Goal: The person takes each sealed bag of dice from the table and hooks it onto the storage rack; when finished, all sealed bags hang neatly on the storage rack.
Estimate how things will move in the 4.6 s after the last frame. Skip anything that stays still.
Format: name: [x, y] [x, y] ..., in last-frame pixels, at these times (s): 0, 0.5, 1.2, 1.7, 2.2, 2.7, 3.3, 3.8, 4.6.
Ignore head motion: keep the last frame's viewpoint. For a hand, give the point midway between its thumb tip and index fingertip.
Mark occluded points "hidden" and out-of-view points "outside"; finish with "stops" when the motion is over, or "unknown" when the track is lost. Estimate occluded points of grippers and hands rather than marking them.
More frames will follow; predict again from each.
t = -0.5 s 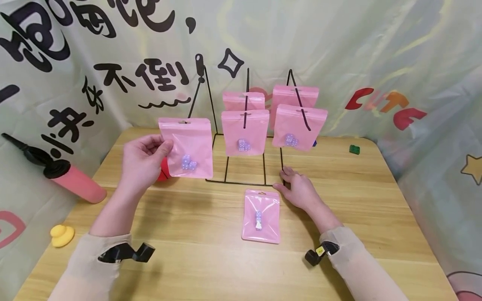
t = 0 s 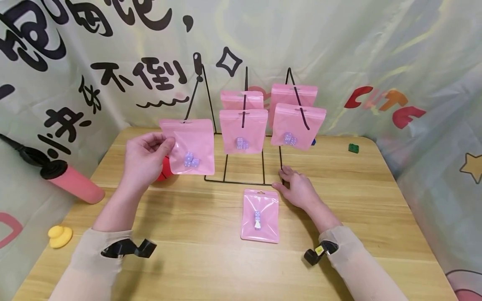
pink sealed bag of dice: [188, 147] [186, 148] [190, 139] [194, 121] [197, 114] [197, 111] stops
left hand: [177, 140] [175, 142] [178, 132] [183, 116] [186, 108] [185, 106] [179, 124] [208, 169] [245, 207]

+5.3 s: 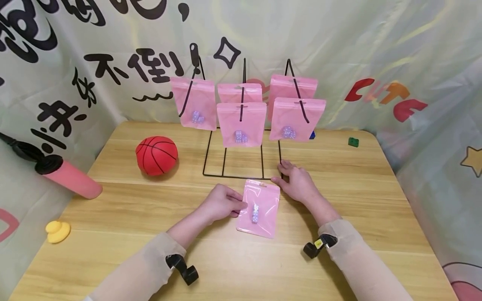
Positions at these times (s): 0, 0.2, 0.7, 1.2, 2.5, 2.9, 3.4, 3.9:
pink sealed bag of dice: [258, 208] [257, 207] [255, 197] [240, 181] [185, 142] [186, 138] [190, 130] hidden
left hand: [250, 206] [248, 205] [244, 200] [225, 185] [173, 149] [173, 143] [178, 132] unknown

